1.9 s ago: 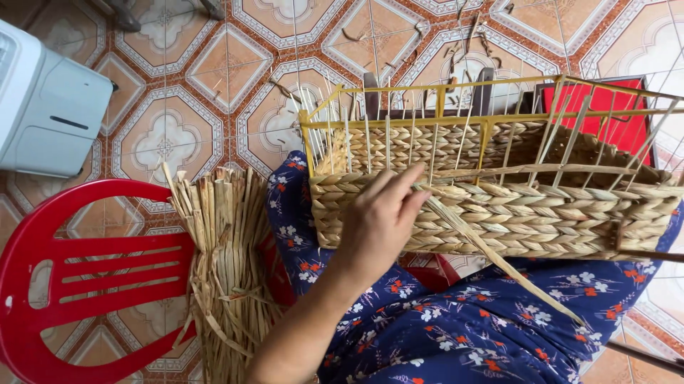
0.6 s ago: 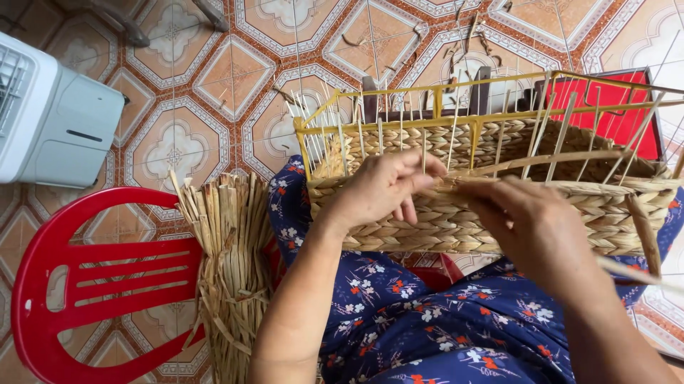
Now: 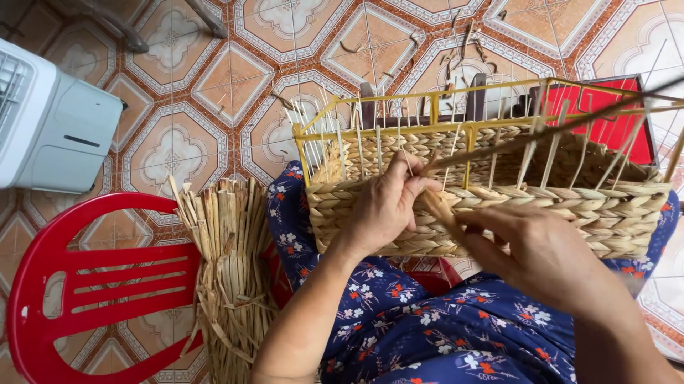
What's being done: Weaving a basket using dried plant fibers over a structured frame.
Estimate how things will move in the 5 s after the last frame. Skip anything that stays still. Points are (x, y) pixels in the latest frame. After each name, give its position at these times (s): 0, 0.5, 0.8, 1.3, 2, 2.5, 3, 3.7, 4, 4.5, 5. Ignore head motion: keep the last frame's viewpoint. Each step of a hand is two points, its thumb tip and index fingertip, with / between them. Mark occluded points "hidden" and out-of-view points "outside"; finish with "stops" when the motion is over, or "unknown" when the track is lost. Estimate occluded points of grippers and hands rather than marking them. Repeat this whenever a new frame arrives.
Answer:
dried fiber weaving strands: (454, 219) (466, 229) (466, 233) (467, 219) (472, 219) (472, 231) (503, 201) (484, 190) (487, 207) (490, 208) (503, 215)
left hand: (425, 177)/(418, 173) (423, 173)/(422, 168) (441, 172)/(442, 170) (438, 177)/(450, 161) (441, 174)/(438, 177) (442, 166)/(434, 160) (464, 190)/(465, 185) (464, 197)/(448, 198) (457, 171)/(453, 176) (450, 169)/(459, 163) (467, 180)/(463, 180)
right hand: (479, 229)/(473, 209) (471, 196)/(448, 184) (468, 187)/(464, 151) (469, 187)/(476, 175) (474, 186)/(488, 184) (471, 249)/(484, 221) (502, 190)/(503, 176) (479, 160)/(489, 147) (492, 154)/(487, 134) (478, 153)/(473, 158) (513, 179)/(509, 160)

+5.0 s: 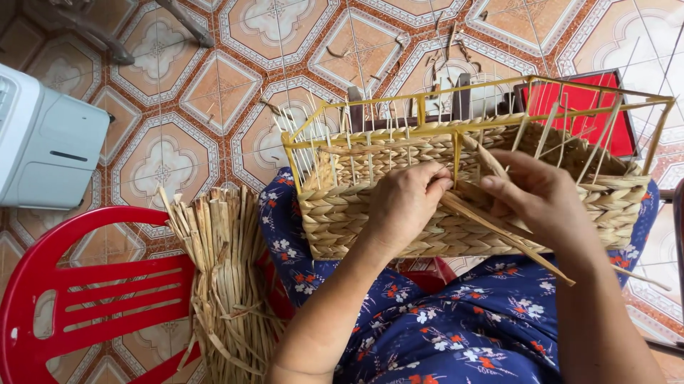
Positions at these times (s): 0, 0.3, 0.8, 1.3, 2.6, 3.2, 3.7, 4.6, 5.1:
woven basket on yellow wire frame: (470, 177) (468, 176) (463, 177) (458, 180) (450, 180) stops
dried fiber weaving strands: (486, 213) (483, 214) (495, 216) (499, 229) (501, 190) (501, 195) (489, 168) (501, 206) (508, 215)
left hand: (451, 181)/(447, 181) (435, 175)/(441, 168) (430, 172)/(438, 159) (440, 221)/(458, 201) (448, 185)/(444, 176) (451, 190)/(447, 182) (445, 179)/(445, 170) (454, 173)/(457, 166) (455, 171)/(458, 177)
right hand: (493, 178)/(489, 159) (522, 177)/(506, 177) (596, 212)/(580, 200) (576, 233)/(554, 212) (484, 180)/(477, 175) (466, 185)/(466, 157) (483, 192)/(470, 187) (517, 222)/(523, 200) (560, 258)/(566, 242)

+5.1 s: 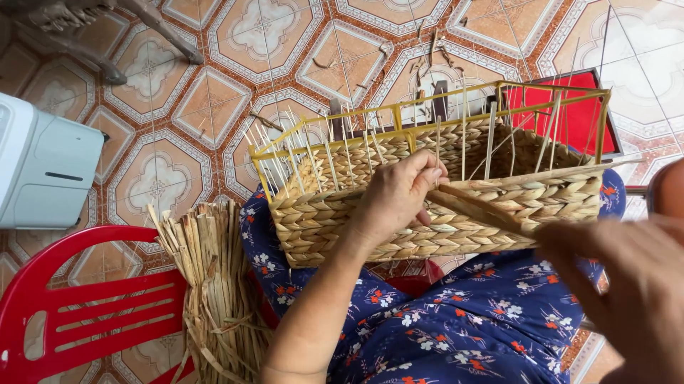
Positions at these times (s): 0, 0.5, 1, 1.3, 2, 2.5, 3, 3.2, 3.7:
woven basket on yellow wire frame: (431, 178) (426, 179) (422, 180) (419, 180) stops
dried fiber weaving strands: (492, 211) (506, 190) (460, 199) (452, 204) (490, 205) (466, 209) (519, 188) (509, 198) (492, 212)
left hand: (438, 170)/(442, 175) (451, 187)/(446, 190) (425, 182)/(431, 179) (424, 182)/(430, 179) (439, 182)/(447, 178) (429, 185)/(420, 166) (469, 187)/(465, 186) (456, 178)/(450, 180) (456, 176)/(456, 164)
right hand: (544, 251)/(549, 235) (569, 200)/(561, 185) (471, 181)/(464, 172) (470, 183)/(453, 180) (499, 184)/(498, 179) (487, 215)/(480, 212) (497, 188)/(499, 177) (522, 185)/(505, 171) (501, 182)/(484, 168)

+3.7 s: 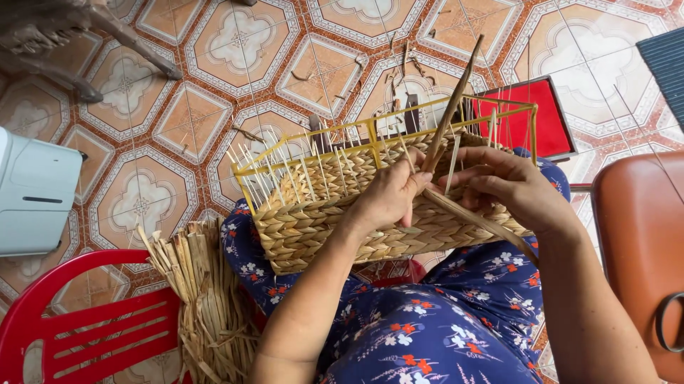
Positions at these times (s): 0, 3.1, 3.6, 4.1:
woven basket on yellow wire frame: (392, 185) (397, 205) (406, 191) (394, 192)
dried fiber weaving strands: (465, 208) (467, 246) (479, 228) (494, 248)
single long dried fiber strand: hidden (174, 184) (500, 244) (494, 250)
left hand: (429, 175)/(429, 164) (177, 199)/(182, 187) (441, 245)/(434, 241) (451, 205)/(449, 197)

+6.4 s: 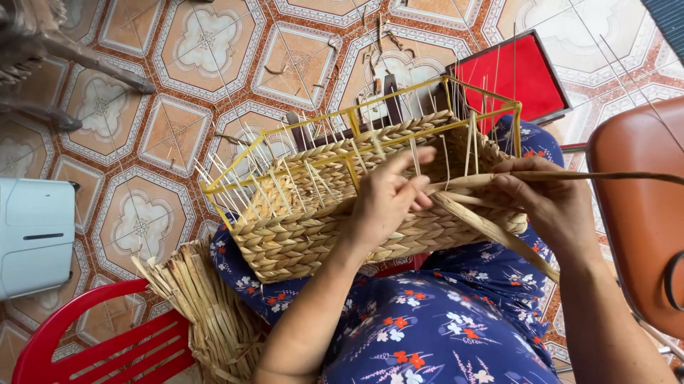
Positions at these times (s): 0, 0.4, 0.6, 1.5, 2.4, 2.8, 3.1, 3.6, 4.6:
dried fiber weaving strands: (486, 213) (480, 210) (501, 198) (474, 151) (490, 171) (486, 172) (485, 164) (483, 175) (503, 196)
single long dried fiber strand: (556, 176) (554, 161) (554, 197) (518, 77) (561, 148) (551, 135) (550, 113) (567, 149) (575, 184)
left hand: (423, 177)/(429, 153) (451, 181)/(446, 163) (452, 178)/(456, 179) (444, 166)/(439, 164) (450, 185)/(448, 183) (445, 186)/(448, 186) (446, 177)/(443, 171) (444, 175)/(446, 172) (448, 176)/(449, 168)
right hand: (503, 179)/(499, 170) (479, 224)/(483, 202) (492, 214)/(490, 187) (457, 201)/(460, 186) (461, 189)/(463, 177) (457, 187)/(458, 175) (486, 183)/(478, 169) (484, 194)/(471, 162) (553, 180)/(531, 188)

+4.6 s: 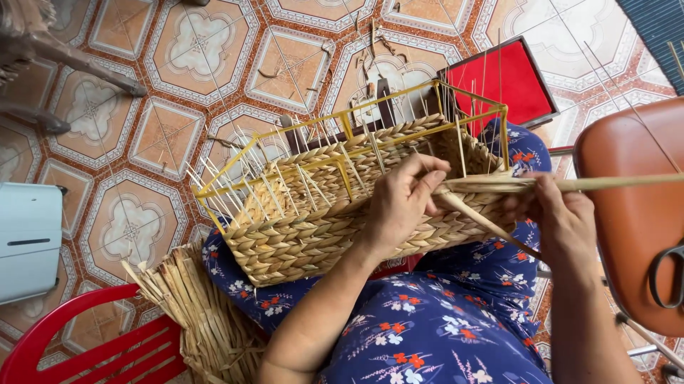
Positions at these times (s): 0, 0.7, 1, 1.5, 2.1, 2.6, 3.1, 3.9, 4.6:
dried fiber weaving strands: (497, 197) (508, 200) (499, 207) (495, 206) (498, 207) (522, 188) (517, 168) (526, 187) (529, 185)
single long dried fiber strand: (566, 185) (528, 209) (526, 229) (510, 244) (513, 235) (564, 203) (579, 124) (592, 176) (596, 167)
left hand: (442, 177)/(444, 170) (468, 184)/(464, 180) (459, 185)/(456, 181) (462, 175)/(461, 179) (438, 162)/(437, 153) (469, 189)/(457, 151) (476, 174)/(467, 168) (480, 171)/(484, 170) (491, 168)/(480, 149)
right hand: (546, 181)/(524, 188) (584, 177)/(521, 170) (496, 180)/(475, 155) (510, 178)/(515, 137) (552, 182)/(548, 165) (522, 206)/(515, 184) (534, 182)/(518, 169) (508, 181)/(512, 142) (521, 187)/(518, 189)

